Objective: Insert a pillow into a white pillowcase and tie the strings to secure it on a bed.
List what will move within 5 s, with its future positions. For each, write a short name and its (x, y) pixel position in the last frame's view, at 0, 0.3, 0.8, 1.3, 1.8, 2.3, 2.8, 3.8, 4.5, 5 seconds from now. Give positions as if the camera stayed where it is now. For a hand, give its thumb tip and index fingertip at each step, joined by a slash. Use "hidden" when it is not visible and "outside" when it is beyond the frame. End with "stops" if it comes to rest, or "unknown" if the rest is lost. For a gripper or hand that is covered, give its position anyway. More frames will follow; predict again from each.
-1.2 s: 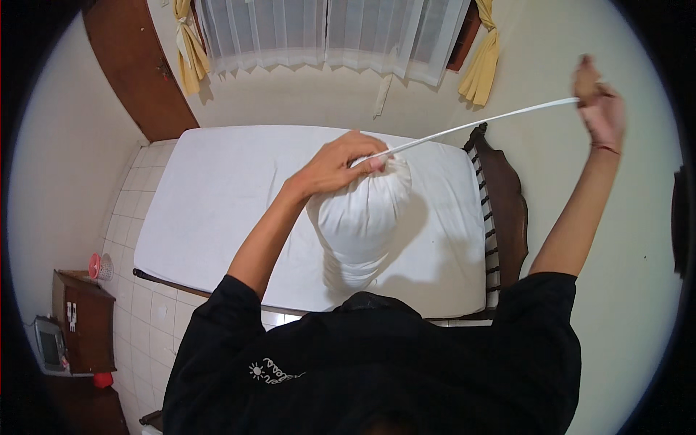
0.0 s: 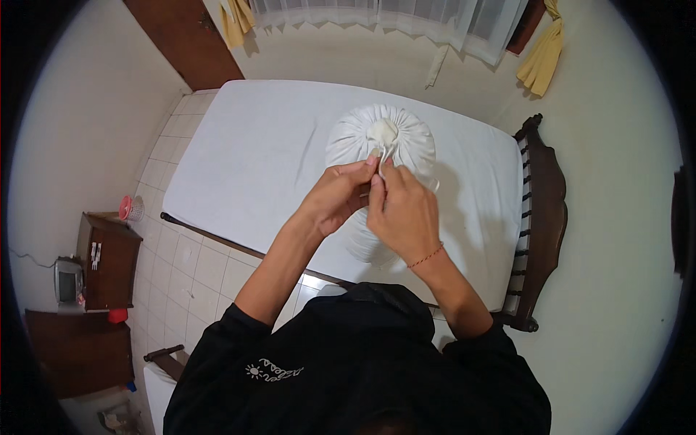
white bolster pillow in drawstring case: (381, 169) (365, 165) (348, 189) (327, 192) (345, 184) (339, 195) (336, 196) (342, 193) (345, 195) (349, 197)
left hand: (373, 156)/(390, 168) (349, 152)/(358, 149) (318, 224)/(326, 211) (291, 213)/(295, 211) (334, 201)/(332, 203) (302, 228)/(300, 225) (298, 236)/(293, 233) (306, 232)/(296, 226) (302, 238)/(299, 236) (314, 247)/(311, 243)
right hand: (381, 179)/(385, 177) (369, 206)/(372, 202) (336, 223)/(326, 218) (326, 225)/(328, 224) (354, 175)/(351, 157) (257, 218)/(245, 204) (301, 219)/(294, 219) (314, 214)/(313, 215) (298, 215)/(299, 211) (329, 229)/(330, 221)

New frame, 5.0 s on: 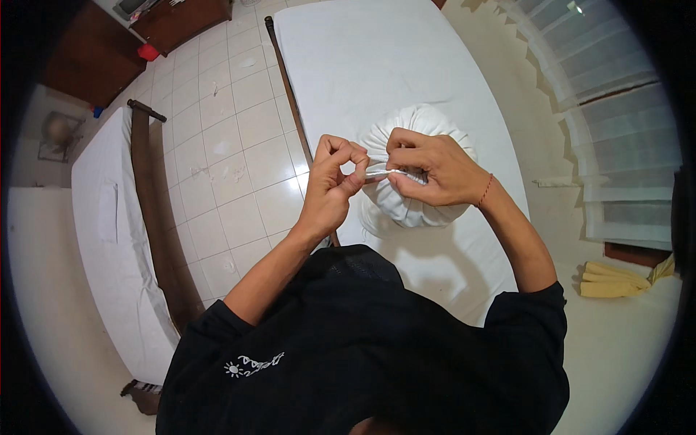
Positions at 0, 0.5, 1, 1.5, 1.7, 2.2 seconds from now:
white bolster pillow in drawstring case: (416, 174) (411, 181) (317, 176) (339, 140) (420, 142) (454, 169)
left hand: (363, 174)/(367, 170) (370, 196)/(361, 196) (236, 180)/(244, 150) (254, 82)/(264, 73) (350, 89)/(350, 74) (227, 252)/(227, 255)
right hand: (396, 180)/(402, 175) (419, 203)/(415, 190) (373, 230)/(397, 196) (408, 223)/(422, 206) (451, 238)/(470, 226) (426, 240)/(442, 229)

